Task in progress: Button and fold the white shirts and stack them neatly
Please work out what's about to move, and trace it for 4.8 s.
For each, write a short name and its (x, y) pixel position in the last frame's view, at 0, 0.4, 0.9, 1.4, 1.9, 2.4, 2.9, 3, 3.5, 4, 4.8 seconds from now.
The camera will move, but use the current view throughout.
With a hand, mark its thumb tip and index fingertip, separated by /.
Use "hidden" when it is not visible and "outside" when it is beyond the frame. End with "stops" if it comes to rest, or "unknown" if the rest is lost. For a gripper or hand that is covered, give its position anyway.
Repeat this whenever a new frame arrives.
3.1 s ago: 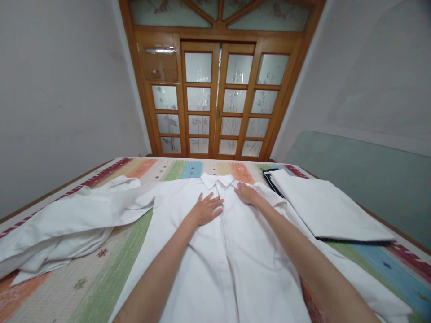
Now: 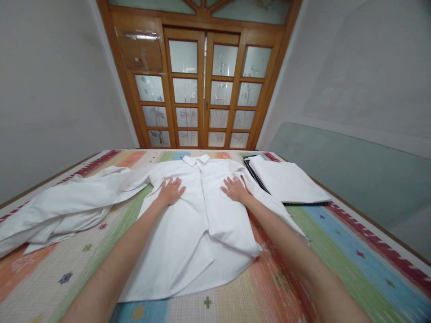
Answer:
white button-up shirt: (204, 210) (205, 210) (206, 216) (208, 219) (208, 219) (208, 221) (207, 222) stops
left hand: (184, 188)/(181, 181) (178, 230)/(179, 211) (174, 300)/(188, 261) (162, 311)/(177, 267) outside/(169, 290) (123, 304)/(149, 278) outside/(130, 285) outside/(146, 290) (200, 289)/(197, 290) (203, 318)/(203, 316) (218, 254)/(217, 252)

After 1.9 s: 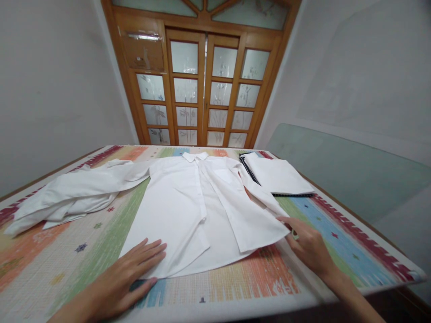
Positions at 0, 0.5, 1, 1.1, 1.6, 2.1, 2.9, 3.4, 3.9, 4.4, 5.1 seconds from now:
left hand: (152, 283)/(170, 255) (130, 268)/(152, 249) (119, 283)/(137, 252) (135, 285)/(151, 255) (195, 259)/(193, 260) (197, 279)/(197, 278) (212, 230)/(211, 230) (204, 190)/(202, 184) (198, 197)/(200, 190) (204, 200)/(207, 193) (202, 202)/(205, 194)
right hand: (284, 231)/(274, 223) (279, 228)/(278, 230) (289, 236)/(282, 220) (284, 240)/(272, 227) (249, 240)/(248, 242) (255, 246)/(258, 248) (245, 243)/(249, 251) (214, 251)/(216, 258) (192, 286)/(203, 276) (237, 215)/(242, 214) (299, 148)/(298, 150)

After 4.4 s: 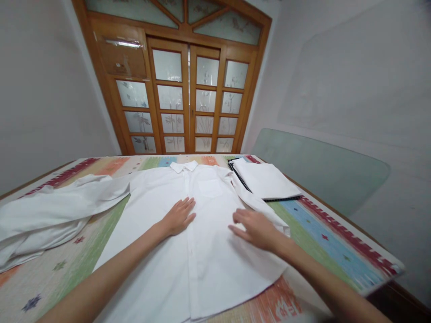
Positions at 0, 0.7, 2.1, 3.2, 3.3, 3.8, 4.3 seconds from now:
left hand: (194, 215)/(197, 205) (193, 218)/(196, 207) (191, 213)/(189, 202) (184, 191)/(183, 183) (183, 186)/(181, 180) (181, 176)/(182, 173) (182, 171)/(183, 171)
right hand: (232, 230)/(236, 228) (285, 153)/(284, 155) (183, 191)/(183, 185) (182, 178)/(184, 173) (183, 178)/(183, 173) stops

